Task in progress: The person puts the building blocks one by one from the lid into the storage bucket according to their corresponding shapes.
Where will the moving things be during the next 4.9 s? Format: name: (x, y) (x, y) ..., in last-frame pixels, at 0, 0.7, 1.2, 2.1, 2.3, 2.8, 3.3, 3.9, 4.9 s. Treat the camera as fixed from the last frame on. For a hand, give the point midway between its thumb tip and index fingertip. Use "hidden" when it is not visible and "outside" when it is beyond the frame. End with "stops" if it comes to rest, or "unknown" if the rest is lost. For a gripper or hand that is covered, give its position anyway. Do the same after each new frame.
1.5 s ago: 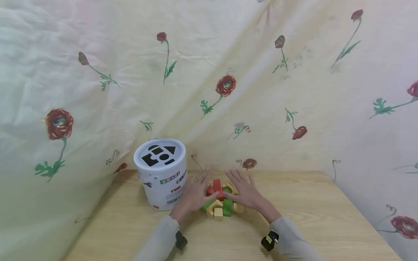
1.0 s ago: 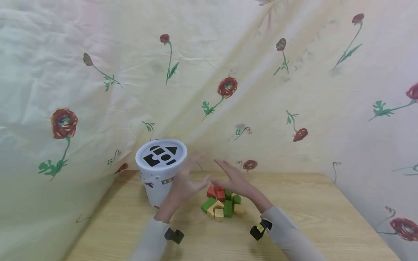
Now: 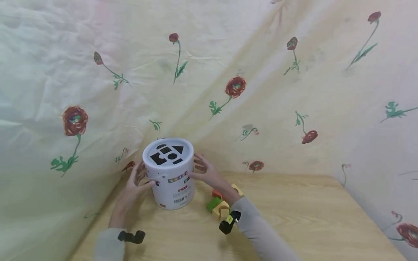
white shape-sorter bucket: (170, 175) (182, 174) (188, 173) stops
left hand: (154, 168) (168, 167) (174, 165) (179, 148) stops
right hand: (197, 163) (209, 163) (215, 164) (236, 187) (246, 196) (250, 206) (242, 210) (234, 215) (234, 214)

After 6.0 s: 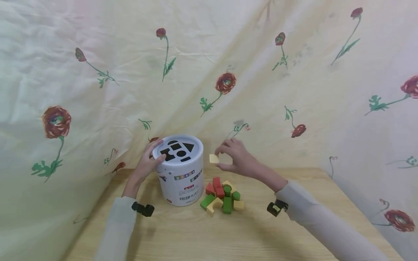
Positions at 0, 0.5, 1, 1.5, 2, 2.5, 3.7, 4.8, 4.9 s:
yellow cube block: (214, 159) (198, 143) (183, 136) (177, 139) (177, 142) hidden hidden hidden hidden
right hand: (223, 161) (207, 144) (192, 136) (186, 138) (185, 141) (184, 140) (211, 152) (221, 206) (222, 206)

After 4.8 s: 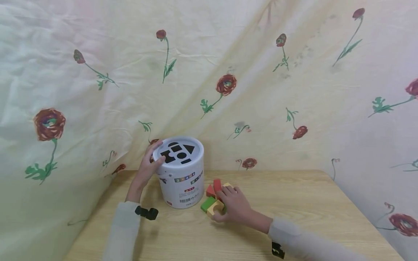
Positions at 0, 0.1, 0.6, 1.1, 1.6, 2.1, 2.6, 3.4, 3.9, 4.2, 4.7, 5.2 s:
yellow arch block: (214, 207) (214, 207) (215, 207) (214, 206) (214, 206) (215, 189) (206, 159) (176, 145) (169, 149) (167, 152) hidden hidden
right hand: (222, 208) (223, 209) (224, 210) (223, 209) (223, 208) (222, 189) (214, 160) (185, 144) (177, 148) (176, 150) (175, 151) (180, 151)

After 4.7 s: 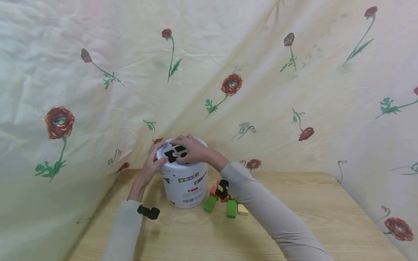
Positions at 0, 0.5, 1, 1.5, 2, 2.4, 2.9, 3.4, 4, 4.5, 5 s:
yellow arch block: (233, 188) (233, 188) (233, 188) (233, 188) (233, 188) (233, 188) (233, 188) (234, 188) (241, 188) (242, 184) (234, 167)
right hand: (180, 151) (184, 151) (203, 151) (229, 164) (244, 182) (244, 187) (238, 189) (240, 188) (250, 190) (251, 187) (242, 170)

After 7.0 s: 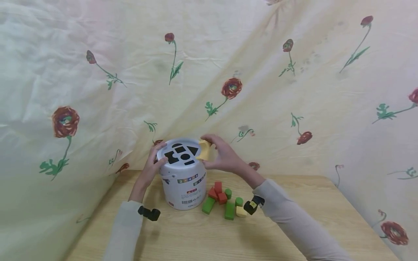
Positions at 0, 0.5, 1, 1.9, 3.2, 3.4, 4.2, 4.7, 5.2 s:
yellow arch block: (203, 150) (189, 146) (178, 146) (176, 151) (170, 154) (170, 153) (169, 154) (170, 154) hidden
right hand: (208, 151) (195, 148) (186, 147) (185, 151) (176, 152) (174, 152) (175, 153) (177, 154) (178, 156)

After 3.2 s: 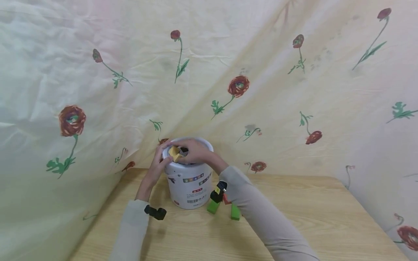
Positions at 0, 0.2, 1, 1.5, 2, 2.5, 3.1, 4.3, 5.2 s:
right hand: (181, 151) (179, 152) (181, 152) (182, 153) (184, 156) (188, 153) (213, 156) (235, 195) (236, 198)

